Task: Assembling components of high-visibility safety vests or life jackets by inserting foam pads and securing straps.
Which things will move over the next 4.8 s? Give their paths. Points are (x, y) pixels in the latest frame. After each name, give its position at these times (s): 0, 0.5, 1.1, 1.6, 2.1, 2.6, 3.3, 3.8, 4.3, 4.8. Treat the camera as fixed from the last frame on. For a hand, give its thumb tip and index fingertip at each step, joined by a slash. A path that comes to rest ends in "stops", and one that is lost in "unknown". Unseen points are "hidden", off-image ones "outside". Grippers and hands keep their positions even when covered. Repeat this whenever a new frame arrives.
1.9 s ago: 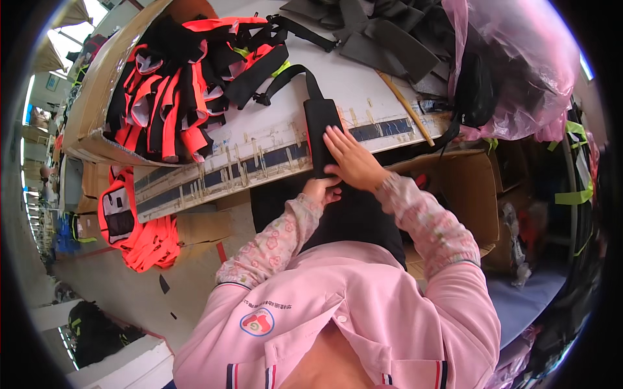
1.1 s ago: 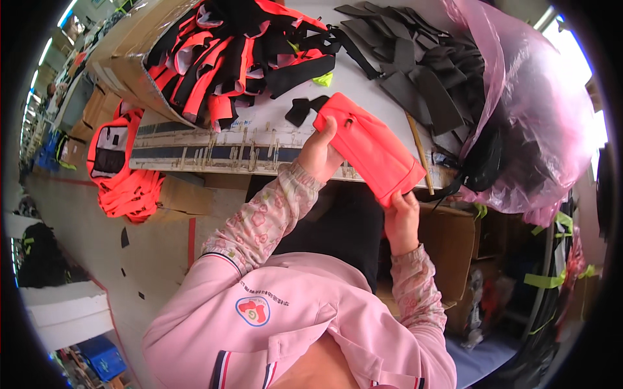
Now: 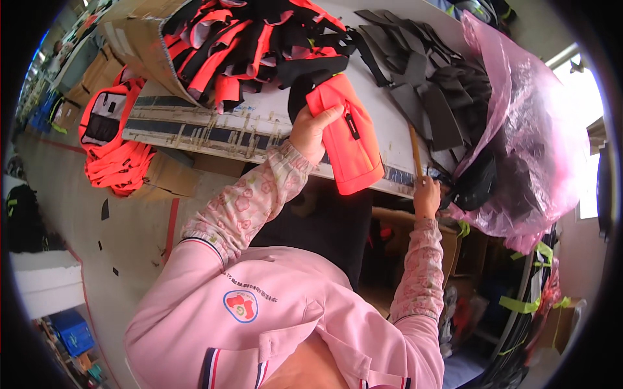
orange and black zip pouch with strap: (346, 134) (321, 86) (327, 94) (361, 135) (346, 124) (390, 266) (390, 266) (390, 266) (390, 266) hidden
wooden stick: (416, 154) (385, 181) (381, 183) (382, 196) (401, 198) (462, 169) (407, 136) (400, 125) (402, 135) (402, 135)
black and orange pouch with strap: (310, 67) (310, 67) (310, 67) (310, 67) (310, 67) (310, 67) (314, 75) (346, 168) (326, 135) (325, 133)
left hand: (337, 106)/(337, 98) (286, 54)/(291, 48) (289, 62)/(299, 55) (351, 107)/(357, 101) (331, 97)/(338, 90) (362, 231)/(364, 223) (294, 83)/(287, 84) (325, 194)/(323, 201) (299, 155)/(300, 158) (306, 156)/(310, 157)
right hand: (421, 185)/(424, 181) (417, 222)/(413, 228) (412, 219)/(410, 223) (384, 199)/(381, 200) (420, 211)/(414, 218) (472, 221)/(461, 227) (421, 170)/(422, 171) (410, 164)/(412, 164) (384, 154)/(392, 147) (374, 157)/(381, 149)

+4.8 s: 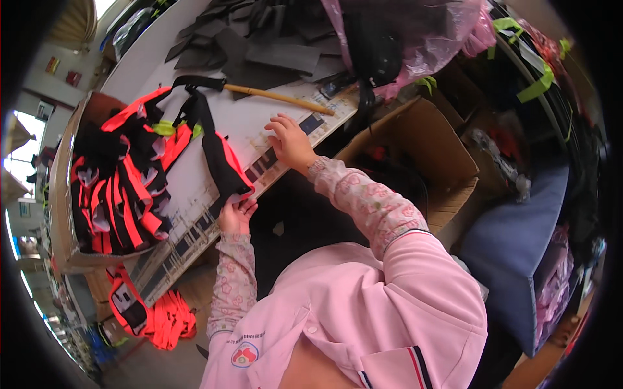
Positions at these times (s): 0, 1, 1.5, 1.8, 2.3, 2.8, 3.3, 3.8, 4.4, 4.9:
black and orange pouch with strap: (227, 167) (236, 169) (240, 169) (242, 169) (241, 172) (266, 148) (275, 138) (273, 151) (254, 170) (253, 171)
left hand: (235, 196)/(240, 192) (255, 200)/(271, 196) (263, 196)/(269, 190) (262, 193)/(273, 187) (262, 188)/(275, 181) (294, 165)/(299, 162) (312, 154)/(315, 154) (319, 182)/(316, 176) (288, 192)/(290, 187) (278, 193)/(283, 189)
right hand: (271, 142)/(267, 130) (269, 187)/(248, 171) (275, 183)/(253, 169) (275, 184)/(247, 174) (260, 193)/(242, 169) (246, 153)/(230, 136) (249, 153)/(235, 133) (253, 159)/(240, 137) (236, 179)/(224, 152) unknown

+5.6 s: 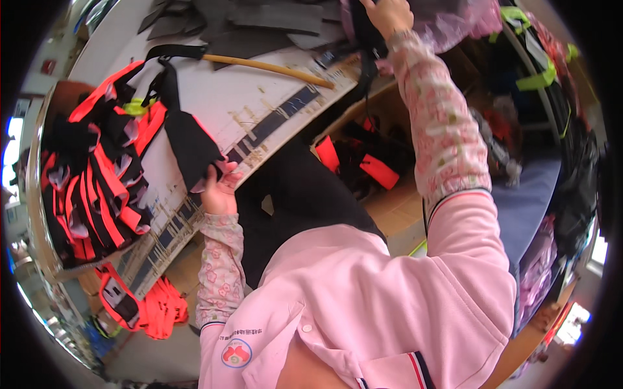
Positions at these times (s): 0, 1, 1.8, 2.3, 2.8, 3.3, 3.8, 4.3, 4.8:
black and orange pouch with strap: (194, 149) (187, 135) (171, 125) (175, 125) (173, 127) (175, 131) (167, 127) (172, 133) (174, 136)
black waist bag with cable: (368, 27) hidden (445, 263) (369, 267) (385, 266) (464, 299) (428, 313) (433, 307) (453, 310)
left hand: (210, 169)/(222, 163) (193, 156)/(202, 151) (184, 143)/(194, 138) (183, 145)/(193, 139) (182, 146)/(192, 140) (185, 147)/(195, 141) (179, 140)/(189, 136) (178, 147)/(188, 144) (186, 152)/(195, 147)

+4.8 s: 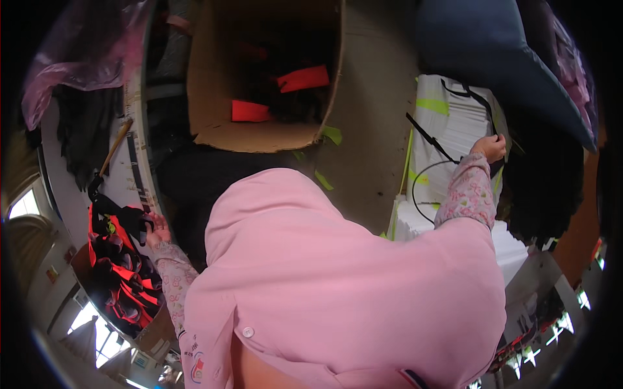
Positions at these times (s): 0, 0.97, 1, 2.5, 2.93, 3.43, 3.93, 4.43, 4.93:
wooden stick: (115, 146) (115, 146) (115, 146) (174, 181) (177, 195) (171, 204) (179, 201) (169, 204) (124, 158)
black and orange pouch with strap: (131, 222) (146, 210) (146, 209) (148, 205) (152, 198) (154, 192) (153, 195) (162, 195) (140, 215)
left hand: (145, 222)/(148, 214) (161, 215)/(167, 203) (160, 215)/(166, 202) (163, 202)/(166, 191) (168, 197)/(167, 185) (172, 194)/(181, 183) (172, 196)/(176, 185) (182, 191)/(189, 184) (154, 212)/(158, 201)
right hand: (495, 135)/(499, 136) (107, 119)/(95, 117) (109, 113)/(96, 111) (187, 139)/(196, 138) (210, 185)/(220, 195) (175, 205)/(182, 212) (214, 182)/(223, 176) (175, 202)/(184, 203) (152, 120)/(165, 112)

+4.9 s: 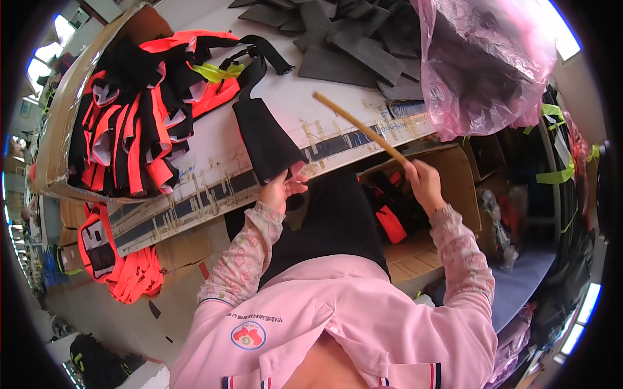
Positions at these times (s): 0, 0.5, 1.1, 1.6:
wooden stick: (363, 129) (346, 101) stops
black and orange pouch with strap: (266, 140) (266, 142) (279, 143) (287, 150)
gray foam pad: (401, 89) (393, 86) (331, 224) (308, 203)
left hand: (284, 166)/(296, 167) (282, 170)/(294, 171) (297, 177)/(301, 168) (302, 190)/(322, 182)
right hand: (405, 166)/(411, 177) (413, 94)/(412, 88) (338, 200)/(331, 205) (332, 181)/(342, 161)

